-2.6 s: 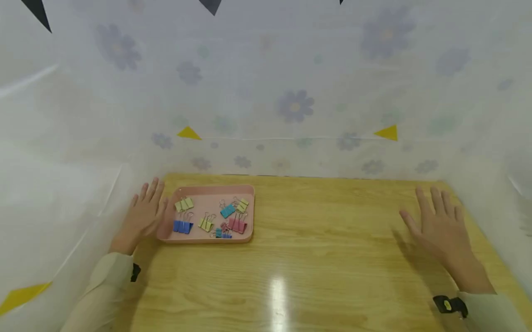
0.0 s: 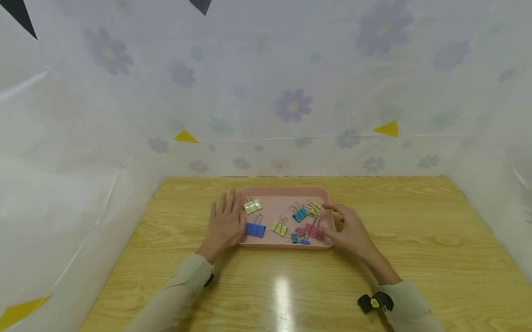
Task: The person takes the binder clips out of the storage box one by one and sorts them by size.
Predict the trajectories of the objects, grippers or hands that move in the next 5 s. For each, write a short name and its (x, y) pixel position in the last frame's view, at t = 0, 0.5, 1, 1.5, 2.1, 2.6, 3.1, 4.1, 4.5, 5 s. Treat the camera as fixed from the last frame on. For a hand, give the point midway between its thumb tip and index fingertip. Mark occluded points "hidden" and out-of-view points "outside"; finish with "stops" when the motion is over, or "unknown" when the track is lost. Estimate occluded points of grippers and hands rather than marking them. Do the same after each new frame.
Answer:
large pink binder clip: (314, 231) (316, 231) (317, 232) (324, 222) (334, 214) (338, 215) (347, 207) (362, 195) (356, 202) (358, 202)
right hand: (325, 217) (317, 230) (318, 236) (326, 226) (337, 217) (339, 214) (351, 206) (367, 193) (362, 199) (363, 198)

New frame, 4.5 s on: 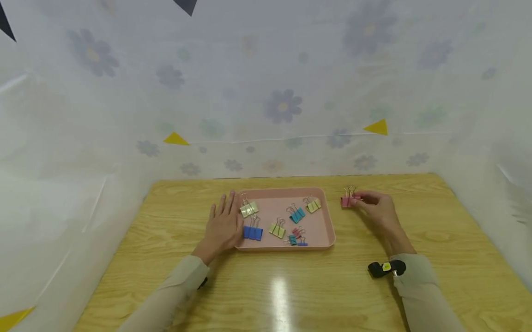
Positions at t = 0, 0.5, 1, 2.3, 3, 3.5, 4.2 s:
right hand: (355, 197) (357, 196) (355, 195) (358, 192) (347, 184) (331, 191) (310, 203)

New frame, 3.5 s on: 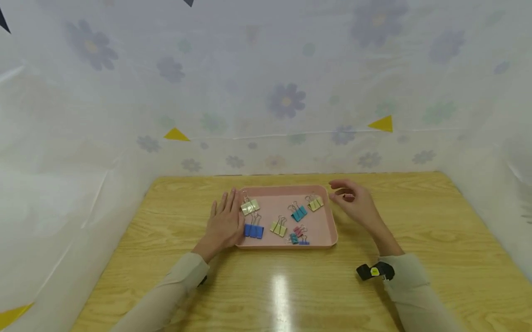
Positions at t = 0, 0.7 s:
right hand: (333, 189) (312, 201)

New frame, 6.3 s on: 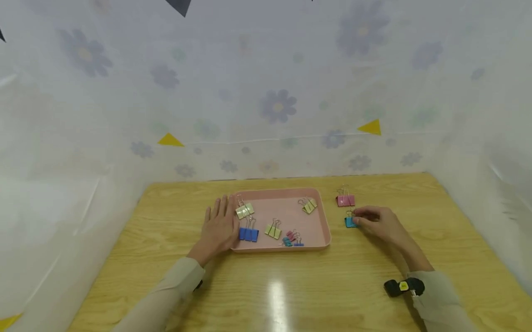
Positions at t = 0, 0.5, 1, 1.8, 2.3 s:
right hand: (357, 216) (365, 203) (356, 202) (321, 205) (297, 219)

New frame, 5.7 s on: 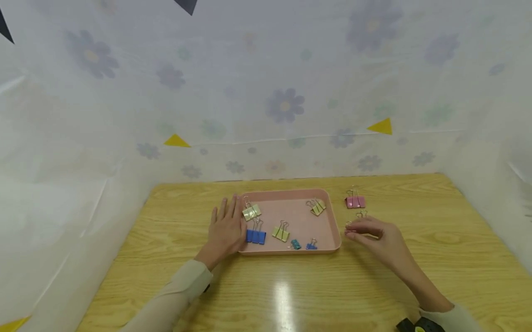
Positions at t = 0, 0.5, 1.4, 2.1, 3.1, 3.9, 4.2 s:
small pink binder clip: (350, 231) (370, 239) (375, 244) (372, 247) stops
right hand: (350, 232) (369, 239) (379, 242) (374, 244) (379, 235) (324, 214) (308, 211)

